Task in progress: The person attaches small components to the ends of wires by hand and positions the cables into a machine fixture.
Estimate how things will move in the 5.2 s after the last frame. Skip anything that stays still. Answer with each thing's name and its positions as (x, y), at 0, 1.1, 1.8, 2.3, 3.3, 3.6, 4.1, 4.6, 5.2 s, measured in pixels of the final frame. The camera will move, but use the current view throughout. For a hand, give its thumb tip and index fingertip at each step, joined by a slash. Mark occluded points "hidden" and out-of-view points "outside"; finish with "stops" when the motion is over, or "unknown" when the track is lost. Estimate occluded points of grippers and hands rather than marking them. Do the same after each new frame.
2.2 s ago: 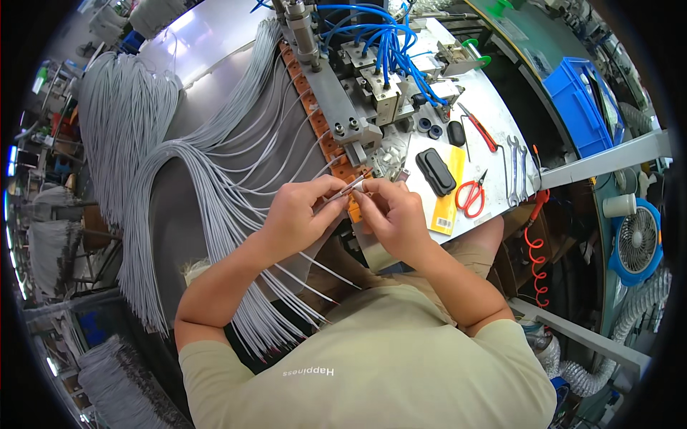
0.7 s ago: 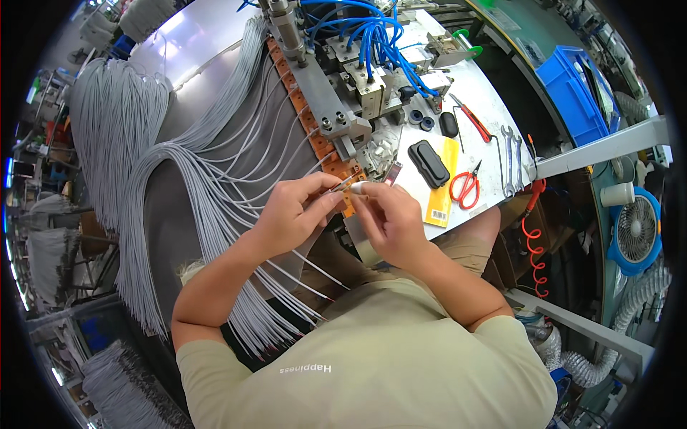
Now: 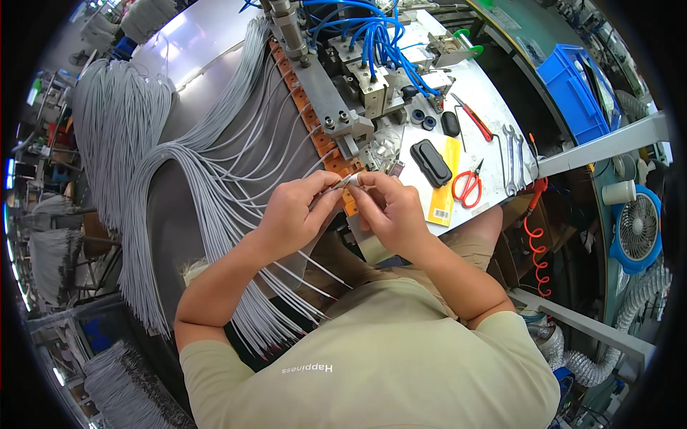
grey cable: (337, 187) (339, 179) (342, 181) (324, 159) (324, 159) (324, 159) hidden hidden hidden
grey cable: hidden hidden hidden (341, 190) (353, 172) (350, 176) (325, 161) stops
small white connector: hidden hidden (388, 154) (357, 183) hidden hidden hidden hidden hidden
small white connector: hidden hidden hidden hidden hidden (376, 157) (366, 170) (354, 185) (355, 192)
left hand: (337, 193)/(339, 184) (333, 188)/(339, 168) (336, 200)/(347, 179) (340, 195)/(344, 186) (339, 204)/(345, 189) (336, 200)/(341, 186) (332, 196)/(340, 181) (341, 197)/(343, 185) (337, 201)/(343, 190)
right hand: (353, 192)/(351, 186) (367, 165)/(378, 166) (384, 156)/(387, 163) (353, 194)/(358, 189) (373, 160)/(381, 165) (368, 162)/(374, 167) (378, 185)/(383, 183) (355, 197)/(358, 192) (355, 200)/(359, 191)

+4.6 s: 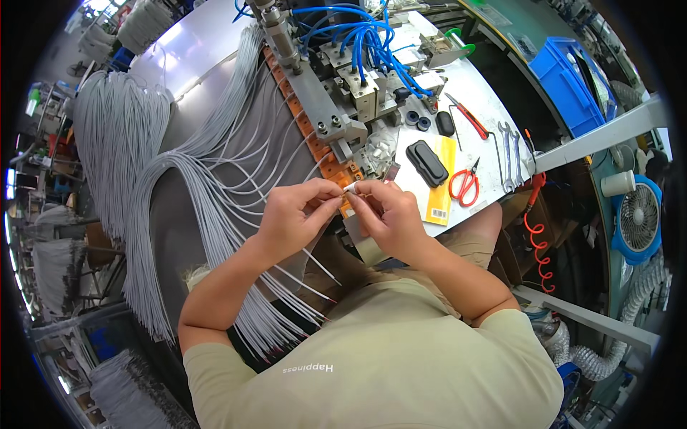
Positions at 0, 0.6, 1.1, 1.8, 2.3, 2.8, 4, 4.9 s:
grey cable: (337, 194) (343, 199) (341, 179) (320, 164) stops
small white connector: hidden hidden hidden (382, 158) (351, 182) (349, 184) (351, 183) hidden
left hand: (338, 200)/(339, 188) (334, 204)/(340, 193) (337, 207)/(337, 200) (339, 208)/(341, 194) (336, 194)/(339, 187) (340, 199)/(339, 188) (336, 201)/(340, 191) (157, 172)/(156, 150)
right hand: (352, 200)/(354, 194) (352, 202)/(355, 193) (361, 171)/(370, 172) (372, 169)/(375, 174) (355, 194)/(357, 185) (352, 195)/(351, 191) (350, 196)/(352, 192) (358, 172)/(370, 172)

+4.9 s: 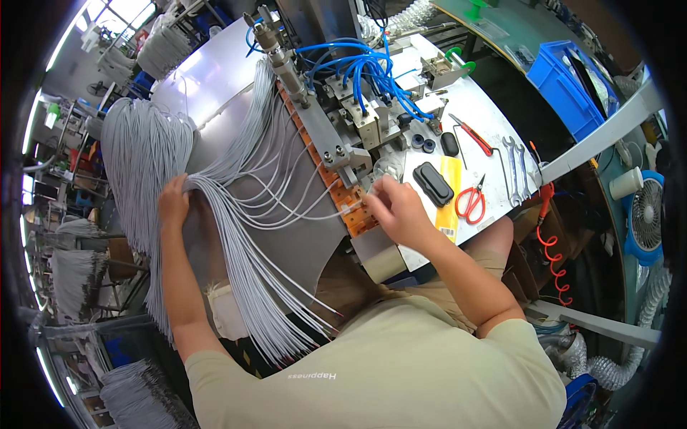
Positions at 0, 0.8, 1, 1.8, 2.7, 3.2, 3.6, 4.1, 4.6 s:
large bundle of grey cables: (213, 193) (226, 188) stops
grey cable: (343, 211) (348, 205) (349, 205) (326, 192) (326, 192) hidden hidden hidden hidden
small white connector: hidden hidden hidden (408, 187) (373, 202) (354, 206) (356, 207) (358, 213) hidden
left hand: (181, 194)/(181, 174) (333, 223)/(335, 211) (329, 223)/(334, 214) (238, 254)/(240, 245) (350, 238)/(357, 233) (346, 220)/(343, 218) (347, 221)/(342, 219) (344, 221)/(343, 223) (338, 230)/(340, 222)
right hand: (365, 196)/(376, 195) (368, 187)/(375, 193) (369, 189)/(376, 193) (407, 188)/(408, 193) (372, 210)/(378, 206) (358, 217)/(359, 208) (357, 216)/(359, 214) (358, 226)/(362, 214) (372, 187)/(379, 191)

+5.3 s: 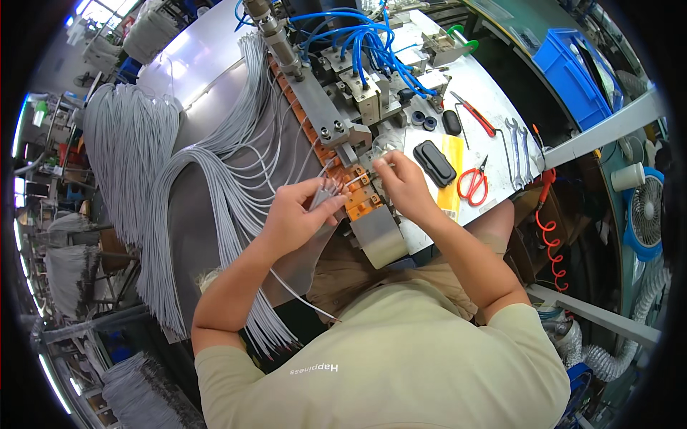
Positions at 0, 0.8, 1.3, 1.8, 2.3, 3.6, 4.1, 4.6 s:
small bunch of grey cables: (323, 196) (328, 196) (323, 199) (331, 206) (324, 192) (334, 212) (331, 194) (334, 195)
grey cable: hidden hidden hidden (348, 186) (328, 172) (328, 172) (328, 172) hidden
grey cable: hidden hidden hidden hidden hidden (347, 185) (326, 167) (326, 167)
small white connector: (384, 158) (351, 187) (348, 192) hidden hidden hidden hidden hidden
left hand: (338, 201)/(340, 191) (343, 201)/(341, 195) (338, 203)/(342, 200) (340, 211)/(346, 194) (338, 200)/(341, 195) (344, 215)/(350, 205) (337, 202)/(339, 202) (342, 203)/(343, 195)
right hand: (371, 166)/(376, 171) (354, 195)/(354, 193) (356, 201)/(358, 192) (364, 167)/(372, 172) (369, 187)/(373, 185) (367, 169)/(376, 173) (369, 166)/(375, 173) (356, 198)/(357, 191)

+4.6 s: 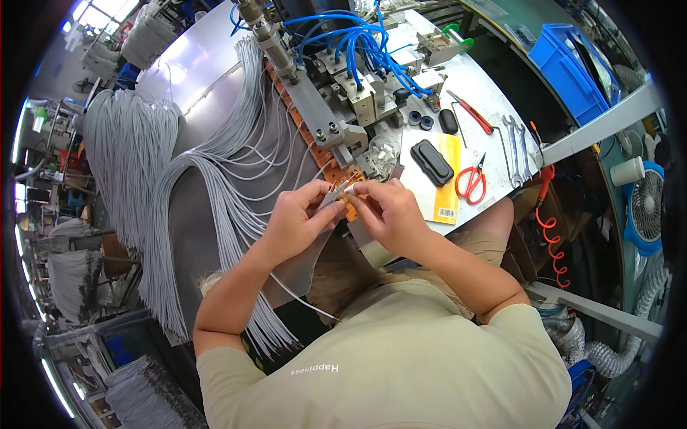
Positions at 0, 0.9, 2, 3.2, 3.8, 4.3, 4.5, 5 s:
small bunch of grey cables: (332, 196) (328, 202) (335, 214) (329, 201) (330, 202) (330, 204) (322, 202) (321, 207)
grey cable: hidden (343, 190) (350, 183) (324, 168) stops
grey cable: hidden hidden hidden hidden hidden hidden (338, 203) (345, 184)
right hand: (353, 199)/(355, 192) (344, 202)/(350, 197) (366, 167)/(373, 173) (349, 203)/(347, 197) (345, 200)/(347, 199) (345, 199)/(347, 200) (353, 202)/(355, 193) (366, 170)/(374, 173)

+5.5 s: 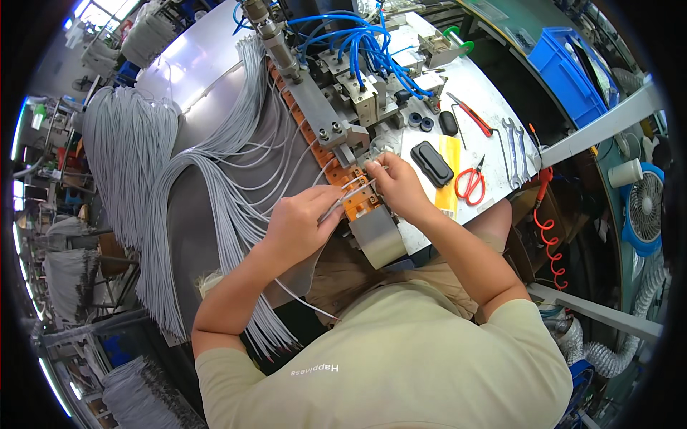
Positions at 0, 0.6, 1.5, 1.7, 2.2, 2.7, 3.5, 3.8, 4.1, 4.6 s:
small bunch of grey cables: (333, 208) (332, 198) (331, 198) (330, 201) (327, 194) (338, 215) (336, 210) (337, 210) (335, 210) (328, 213)
grey cable: (349, 183) (324, 168) (324, 168) (324, 168) (324, 168) (324, 168) (324, 168) (324, 168) (324, 168) hidden
left hand: (338, 210)/(340, 200) (337, 205)/(341, 196) (339, 206)/(338, 191) (339, 206)/(338, 191) (329, 197)/(331, 182) (342, 226)/(344, 219) (335, 219)/(337, 207) (334, 220)/(334, 210) (334, 219)/(335, 208) (342, 221)/(343, 211)
right hand: (366, 165)/(372, 176) (353, 201)/(354, 194) (354, 198)/(353, 196) (352, 197)/(352, 193) (355, 185)/(360, 184) (365, 168)/(371, 173) (365, 167)/(370, 173) (365, 166)/(372, 172) (365, 166)/(371, 173) (334, 195)/(325, 172)

